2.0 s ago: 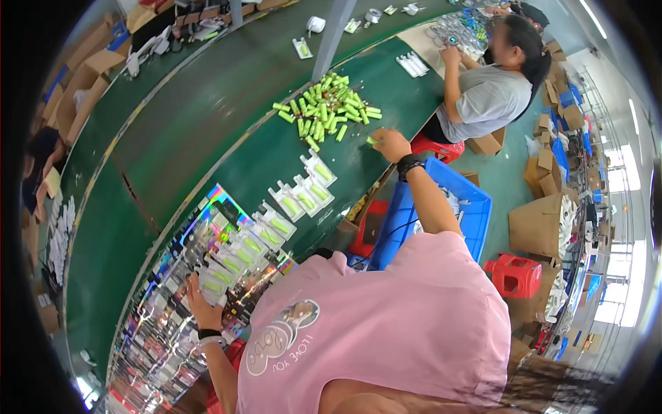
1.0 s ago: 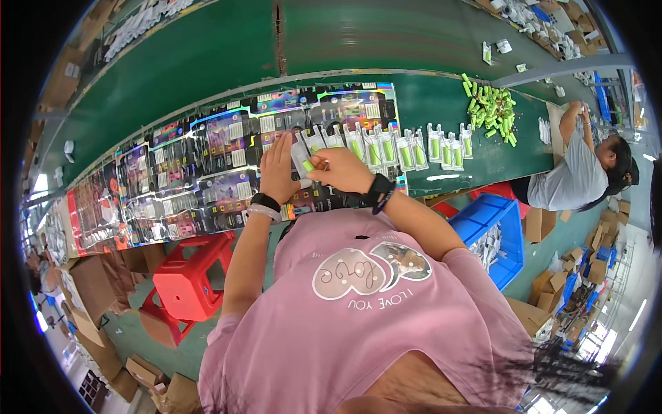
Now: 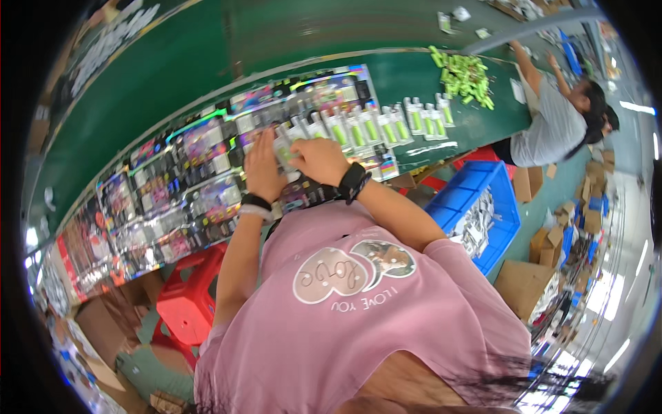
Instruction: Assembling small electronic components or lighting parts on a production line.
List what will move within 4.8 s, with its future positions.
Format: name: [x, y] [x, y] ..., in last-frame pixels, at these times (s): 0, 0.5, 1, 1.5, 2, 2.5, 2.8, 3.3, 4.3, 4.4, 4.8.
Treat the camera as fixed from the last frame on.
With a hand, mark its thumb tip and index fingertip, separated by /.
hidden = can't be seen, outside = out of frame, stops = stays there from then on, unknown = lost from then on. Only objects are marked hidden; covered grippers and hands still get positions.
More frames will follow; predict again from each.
bunch of white housings with batteries: [367, 128] [362, 132] [370, 136] [366, 133] [356, 128] [361, 124] [356, 122] [420, 108] [502, 94] [502, 95] [495, 93]
left hand: [282, 172]/[270, 130] [274, 149]/[254, 143] [283, 139]/[263, 146] [304, 134]/[304, 137] [336, 129]/[322, 118] [364, 119]/[353, 116] [363, 113]/[356, 115] [448, 104]/[428, 97] [501, 92]/[495, 90] [503, 92]/[489, 86] [510, 97]/[503, 88]
right hand: [296, 163]/[302, 154] [444, 123]/[453, 122] [440, 130]/[444, 132] [426, 137]/[426, 127] [393, 132]/[403, 126] [386, 122]/[385, 115] [381, 118]/[375, 112] [454, 108]/[443, 96] [512, 99]/[512, 99] stops

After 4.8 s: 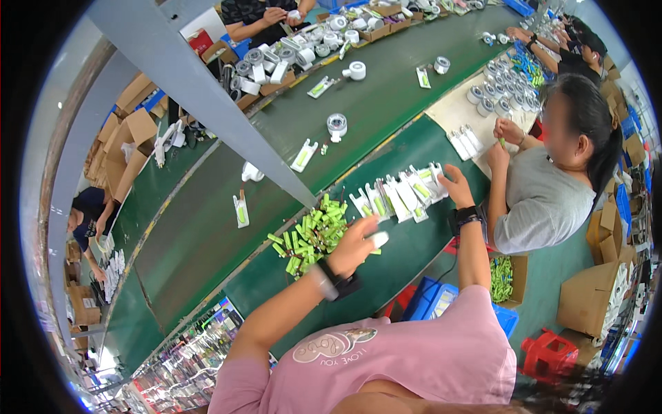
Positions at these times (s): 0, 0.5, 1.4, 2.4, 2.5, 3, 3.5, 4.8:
bunch of white housings with batteries: [401, 195] [387, 201] stops
white battery housing with round head: [322, 87] [322, 87] [321, 78] [175, 307] [166, 285] [129, 235] stops
white battery housing with round head: [241, 211] [241, 211] [241, 211] hidden hidden hidden hidden [224, 234]
left hand: [380, 235]/[377, 216] [282, 143]/[270, 124] [292, 144]/[280, 133] [172, 343]/[168, 333] [174, 369]/[172, 363] [207, 389]/[202, 395] [210, 389]/[201, 395] [220, 247]/[207, 245]
right hand: [440, 173]/[445, 162] [333, 102]/[338, 86] [334, 62]/[332, 63] [174, 276]/[178, 270] [165, 253]/[169, 249] [129, 223]/[132, 211] [146, 257]/[148, 253] [242, 294]/[239, 289]

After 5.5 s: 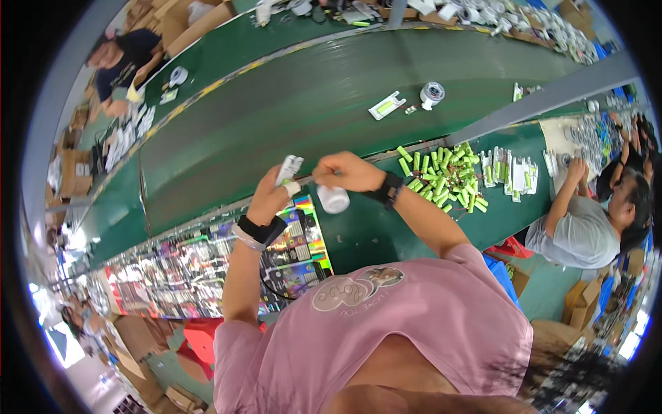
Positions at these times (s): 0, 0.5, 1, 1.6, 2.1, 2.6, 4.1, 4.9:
white battery housing with round head: [290, 172] [320, 259] [326, 292] [332, 304] [335, 303] [338, 290] [203, 187] [203, 187]
white battery housing with round head: [387, 106] [387, 106] [387, 106] [387, 106] [387, 106] [387, 106] [344, 260] [332, 261]
left hand: [295, 185]/[293, 169] [317, 233]/[326, 222] [335, 284]/[332, 246] [340, 296]/[342, 258] [345, 295]/[348, 259] [346, 278]/[345, 248] [343, 269]/[347, 244] [319, 250]/[343, 242]
right hand: [319, 178]/[320, 182] [351, 234]/[351, 229] [346, 276]/[347, 275] [351, 282]/[350, 286] [353, 278]/[352, 282] [356, 273]/[353, 276] [353, 253]/[351, 247] [358, 241]/[356, 238]

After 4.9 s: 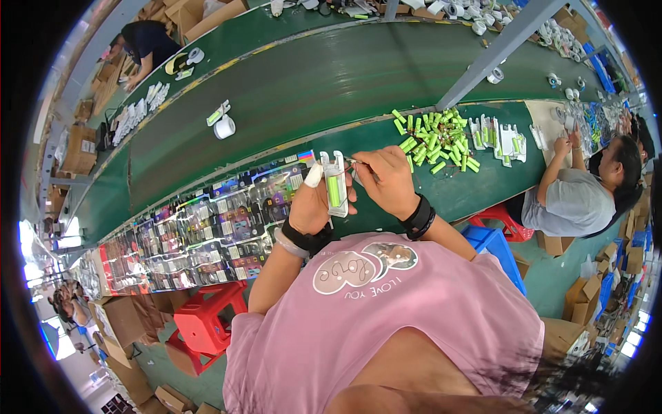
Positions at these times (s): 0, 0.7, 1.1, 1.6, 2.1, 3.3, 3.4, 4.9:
white battery housing with round head: [334, 184] [340, 165] [346, 164] [345, 172] [347, 178] [350, 167] [351, 166] [344, 203]
left hand: [322, 169]/[345, 165] [347, 180]/[343, 154] [354, 183]/[351, 158] [354, 187]/[349, 159] [349, 183]/[349, 161] [343, 175]/[345, 169] [345, 175]/[346, 169] [358, 213]/[353, 189]
right hand: [359, 164]/[357, 158] [359, 173]/[357, 166] [364, 176]/[362, 169] [360, 181]/[359, 172] [360, 184]/[358, 178] [353, 178]/[354, 174] [354, 178]/[356, 174] [356, 209]/[356, 203]

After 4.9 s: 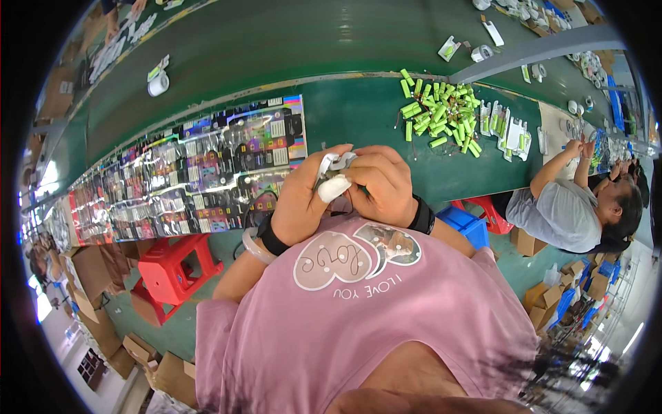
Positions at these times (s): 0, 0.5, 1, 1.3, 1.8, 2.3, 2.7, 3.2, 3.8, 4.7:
white battery housing with round head: [335, 173] [332, 176] [333, 178] [335, 179] [335, 178] [303, 146] [270, 69] [278, 43] [256, 60] [256, 60]
white battery housing with round head: [449, 49] [449, 49] [449, 49] [449, 49] [449, 49] [449, 49] [431, 40] [429, 21] [347, 131] [345, 153]
left hand: [347, 182]/[344, 151] [350, 196]/[335, 139] [349, 192]/[336, 140] [347, 191]/[338, 143] [341, 179]/[342, 154] [297, 153]/[297, 142] [265, 64]/[265, 61] [271, 35]/[259, 13] [308, 135]/[313, 115] [325, 134]/[332, 121]
right hand: [345, 176]/[347, 171] [344, 185]/[345, 178] [342, 181]/[345, 178] [343, 183]/[346, 179] [344, 182]/[345, 182] [360, 124]/[366, 118] [423, 40]/[428, 36] [402, 32]/[403, 38] [335, 152]/[338, 145] [358, 144]/[363, 132]

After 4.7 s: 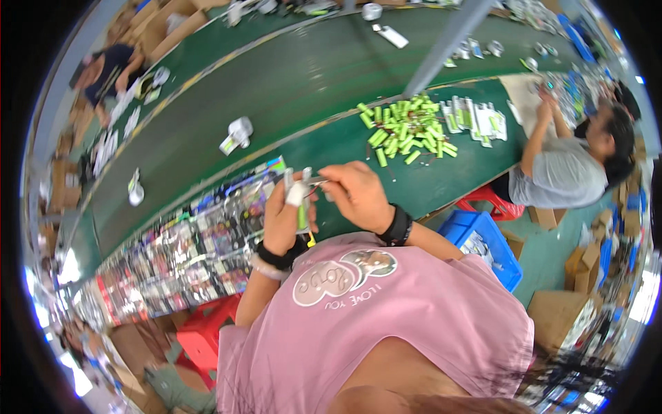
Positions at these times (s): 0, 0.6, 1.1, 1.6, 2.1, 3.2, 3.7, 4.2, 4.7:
white battery housing with round head: [299, 199] [302, 197] [305, 196] [306, 196] [283, 164] [218, 119] stops
white battery housing with round head: [392, 36] [392, 36] [392, 36] [392, 36] [392, 36] [314, 105] [284, 185] [277, 209] [281, 201]
left hand: [299, 187]/[304, 174] [315, 205]/[313, 175] [318, 205]/[316, 173] [318, 199]/[317, 176] [276, 149]/[287, 144] [300, 106]/[310, 111] [275, 167]/[300, 165] [242, 181]/[294, 181] [267, 185]/[287, 171]
right hand: [325, 186]/[324, 176] [325, 198]/[323, 190] [327, 196]/[323, 189] [326, 198]/[323, 193] [321, 144]/[320, 128] [321, 117]/[321, 109] [304, 173]/[299, 169] [305, 205]/[295, 199] [313, 180]/[315, 168]

